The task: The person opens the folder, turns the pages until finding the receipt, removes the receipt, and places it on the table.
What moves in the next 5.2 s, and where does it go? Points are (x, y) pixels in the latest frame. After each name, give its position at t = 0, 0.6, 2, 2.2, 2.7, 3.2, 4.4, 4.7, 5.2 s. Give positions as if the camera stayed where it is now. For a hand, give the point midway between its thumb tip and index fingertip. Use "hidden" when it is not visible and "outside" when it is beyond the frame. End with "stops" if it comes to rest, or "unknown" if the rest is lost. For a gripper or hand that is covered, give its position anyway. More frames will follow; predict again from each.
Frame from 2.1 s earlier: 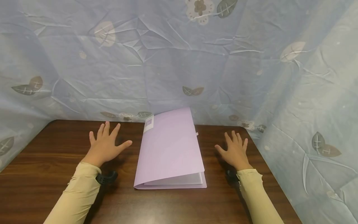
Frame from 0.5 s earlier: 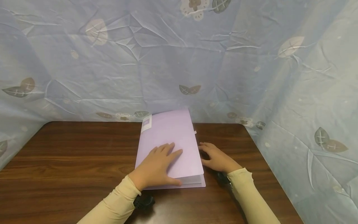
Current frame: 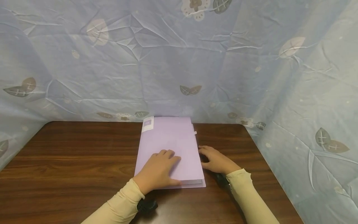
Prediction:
left hand: (180, 170) (181, 170) (184, 167) (188, 169) (197, 165) (197, 163) (189, 154) (188, 152) (178, 147)

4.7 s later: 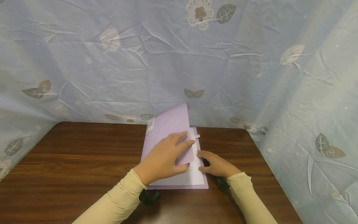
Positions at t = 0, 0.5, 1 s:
left hand: (191, 152) (182, 147) (164, 135)

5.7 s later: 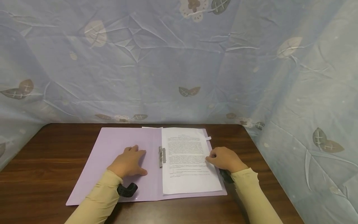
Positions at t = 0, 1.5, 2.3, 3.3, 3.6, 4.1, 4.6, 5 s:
left hand: (146, 162) (141, 161) stops
right hand: (208, 160) (211, 158) (203, 133) (196, 136) (195, 136) (202, 132) (203, 135) (206, 146)

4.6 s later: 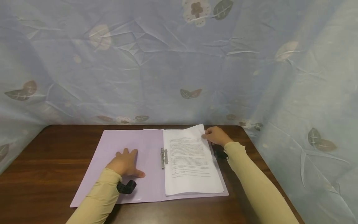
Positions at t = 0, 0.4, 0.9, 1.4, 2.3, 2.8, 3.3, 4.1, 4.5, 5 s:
white printed page: (190, 159) (190, 159) (190, 160) (190, 157) (198, 157) (197, 155) (177, 154) (152, 158) stops
left hand: (140, 163) (140, 164) (140, 164) (140, 164) (133, 164) (133, 164) (133, 164) (129, 157) (128, 151) (133, 149)
right hand: (203, 137) (207, 148) (208, 155) (211, 151) (217, 151) (214, 140) (182, 130) (152, 141) (166, 151) (163, 158)

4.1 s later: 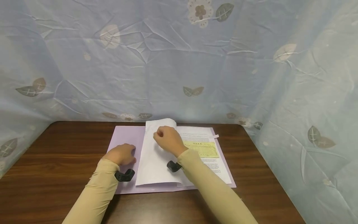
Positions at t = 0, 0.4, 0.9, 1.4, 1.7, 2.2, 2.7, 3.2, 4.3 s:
left hand: (134, 154) (133, 148) (138, 146) (149, 156) (149, 156) (144, 157) stops
right hand: (157, 137) (170, 148) (168, 155) (169, 155) (183, 146) (216, 147) stops

